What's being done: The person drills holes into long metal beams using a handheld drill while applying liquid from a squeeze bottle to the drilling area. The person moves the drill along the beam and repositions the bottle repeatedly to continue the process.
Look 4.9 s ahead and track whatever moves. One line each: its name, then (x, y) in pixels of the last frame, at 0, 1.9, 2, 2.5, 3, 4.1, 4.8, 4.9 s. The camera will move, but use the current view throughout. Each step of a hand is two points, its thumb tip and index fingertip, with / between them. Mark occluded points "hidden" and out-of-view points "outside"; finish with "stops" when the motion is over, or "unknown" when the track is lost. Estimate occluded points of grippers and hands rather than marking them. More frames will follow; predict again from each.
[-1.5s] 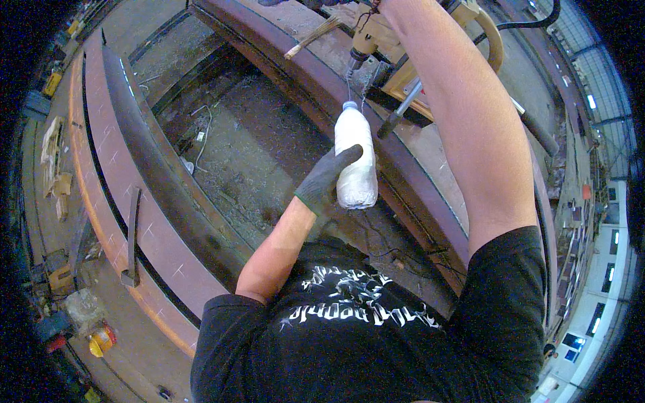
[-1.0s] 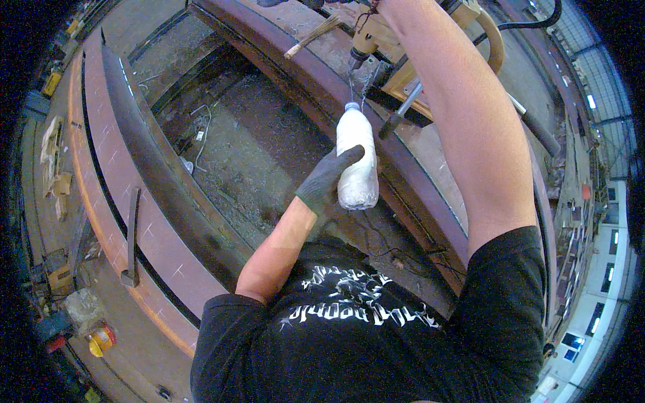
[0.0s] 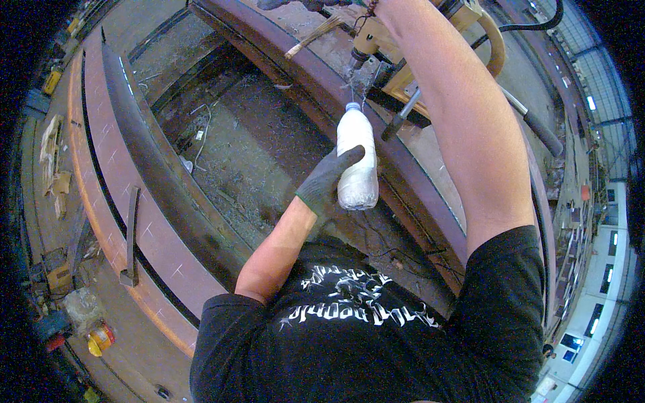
yellow magnetic drill: (430, 45) (443, 38) (438, 36) (440, 34) stops
right hand: (274, 4)/outside (274, 14)/(286, 6) (272, 13)/(276, 7) (270, 10)/(275, 4) (261, 16)/(282, 3) stops

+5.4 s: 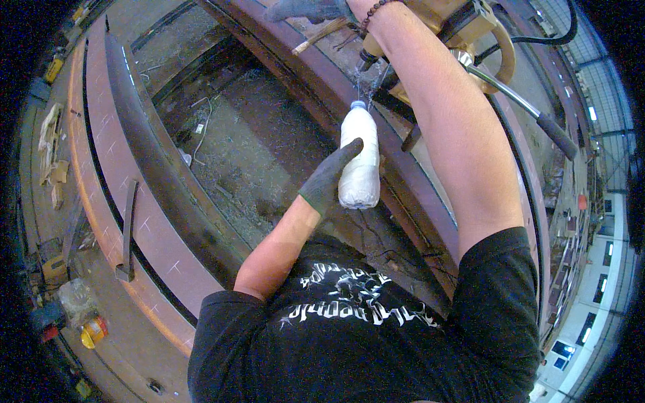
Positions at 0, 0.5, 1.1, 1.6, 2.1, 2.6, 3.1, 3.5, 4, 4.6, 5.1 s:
right hand: (270, 13)/outside (270, 14)/(296, 1) (272, 14)/outside (274, 16)/(293, 1) (278, 16)/(302, 4) (278, 16)/(301, 1) (274, 20)/(297, 9) (274, 18)/(298, 4) (261, 34)/(282, 20) (266, 31)/(282, 21) (269, 32)/(296, 24)

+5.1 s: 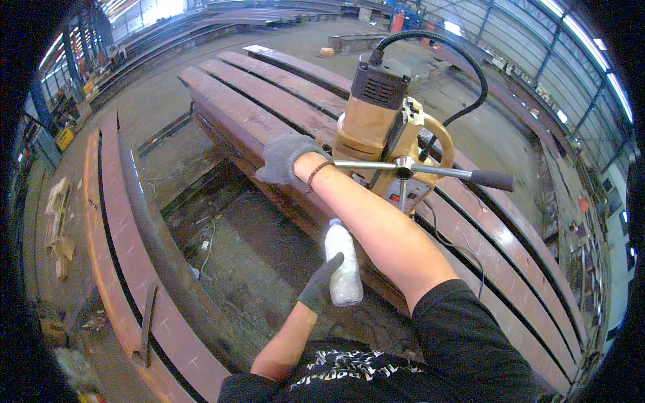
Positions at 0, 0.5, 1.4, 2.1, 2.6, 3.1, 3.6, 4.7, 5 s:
plastic squeeze bottle of white liquid: (343, 264) (343, 263) (343, 263) (344, 263) (343, 264) (341, 264) (309, 259) (161, 332) (163, 338)
yellow magnetic drill: (393, 141) (393, 143) (393, 141) (395, 141) (395, 142) (393, 141) (389, 154) (391, 143) (375, 145)
left hand: (339, 256)/(353, 258) (340, 255)/(352, 257) (341, 255)/(354, 257) (342, 253)/(354, 258) (340, 255)/(353, 259) (338, 256)/(349, 259) (300, 256)/(312, 252) (169, 323)/(147, 328) (172, 327)/(151, 334)
right hand: (258, 174)/(277, 162) (259, 176)/(278, 162) (260, 176)/(281, 164) (263, 177)/(281, 163) (263, 178)/(283, 166) (263, 181)/(281, 168) (350, 73)/(348, 62) (365, 220)/(359, 221) (370, 209)/(375, 198)

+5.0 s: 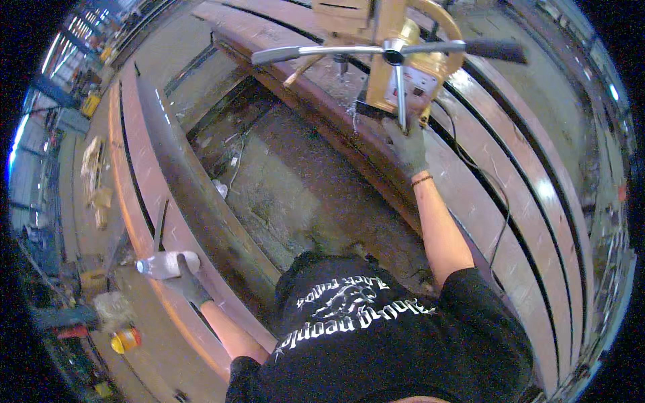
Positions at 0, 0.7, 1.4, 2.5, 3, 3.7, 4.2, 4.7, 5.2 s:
plastic squeeze bottle of white liquid: (168, 265) (165, 261) (148, 261) (148, 261) (148, 261) (148, 261) (148, 261) hidden hidden
yellow magnetic drill: (391, 50) (383, 53) (401, 39) (402, 47) (406, 48) (419, 55) (420, 64) (415, 62) (421, 71)
small straw brush: (304, 69) (304, 69) (303, 59) (302, 106) (277, 114) (336, 84) (269, 77) (258, 71) (312, 122)
left hand: (178, 253)/(162, 262) (165, 247)/(131, 276) (301, 73)/(293, 60) (306, 132)/(297, 120) (277, 141)/(272, 128) (316, 103)/(325, 92) (257, 109)/(262, 92) (265, 88)/(261, 87) (287, 135)/(301, 123)
right hand: (385, 122)/(394, 112) (385, 108)/(394, 97) (388, 108)/(395, 115) (384, 105)/(392, 109) (387, 107)/(395, 114) (399, 115)/(404, 123) (401, 114)/(404, 124) (404, 113)/(414, 119) (411, 115)/(422, 119)

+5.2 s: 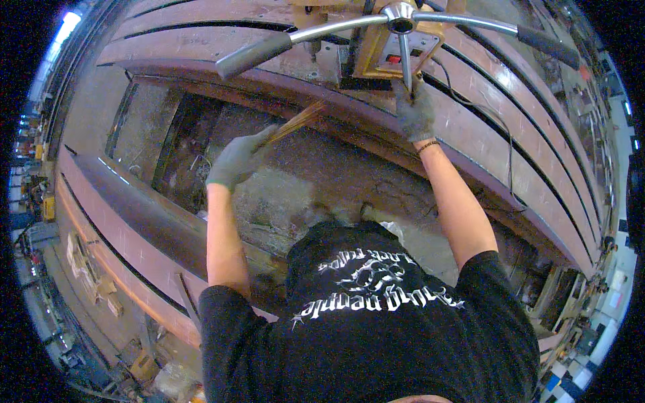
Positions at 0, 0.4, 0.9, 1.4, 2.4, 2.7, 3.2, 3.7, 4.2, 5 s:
yellow magnetic drill: (386, 30) (380, 31) (384, 30) (384, 28) (351, 6) outside outside (371, 5) outside (416, 7)
small straw brush: (290, 126) (312, 75) (270, 81) (315, 77) (269, 58) stops
left hand: (266, 147)/(273, 127) (292, 100)/(292, 86) (262, 111)/(260, 95) (294, 109)/(295, 92) outside unknown
right hand: (392, 81)/(400, 79) (388, 79)/(397, 82) (389, 81)/(398, 82) (399, 88)/(406, 85) (437, 73)/(450, 73) (436, 88)/(447, 85) (438, 83)/(446, 76) (397, 152)/(418, 150) (486, 102)/(489, 92) (460, 152)/(468, 138)

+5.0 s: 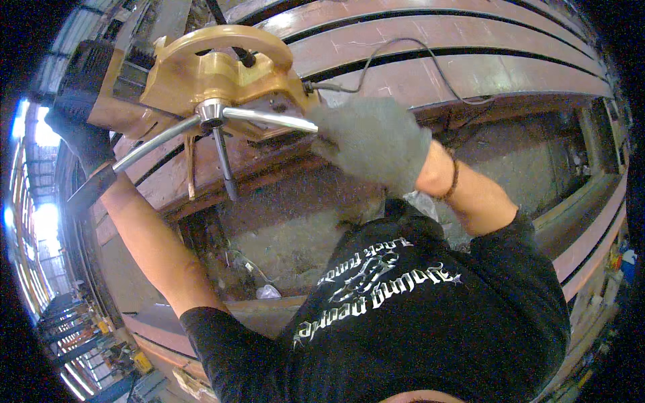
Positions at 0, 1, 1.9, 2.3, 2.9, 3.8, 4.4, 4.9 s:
yellow magnetic drill: (192, 91) (235, 63) (364, 31) (334, 32) (293, 68) (387, 45) (489, 32) (507, 37)
black power cord: (418, 44) (418, 44) (423, 82) (323, 128) (362, 107) stops
left hand: (47, 112)/(73, 80) (50, 110)/(72, 79) (372, 48)/(329, 44) (387, 109)/(367, 102) (359, 125)/(346, 135) (422, 108)/(396, 110) (512, 81)/(500, 78) (549, 58)/(537, 47)
right hand: (322, 136)/(322, 115) (354, 139)/(357, 121) (483, 147)/(481, 140) (486, 155)/(485, 152) (291, 40)/(278, 45) outside/(351, 17) outside/(488, 5) outside

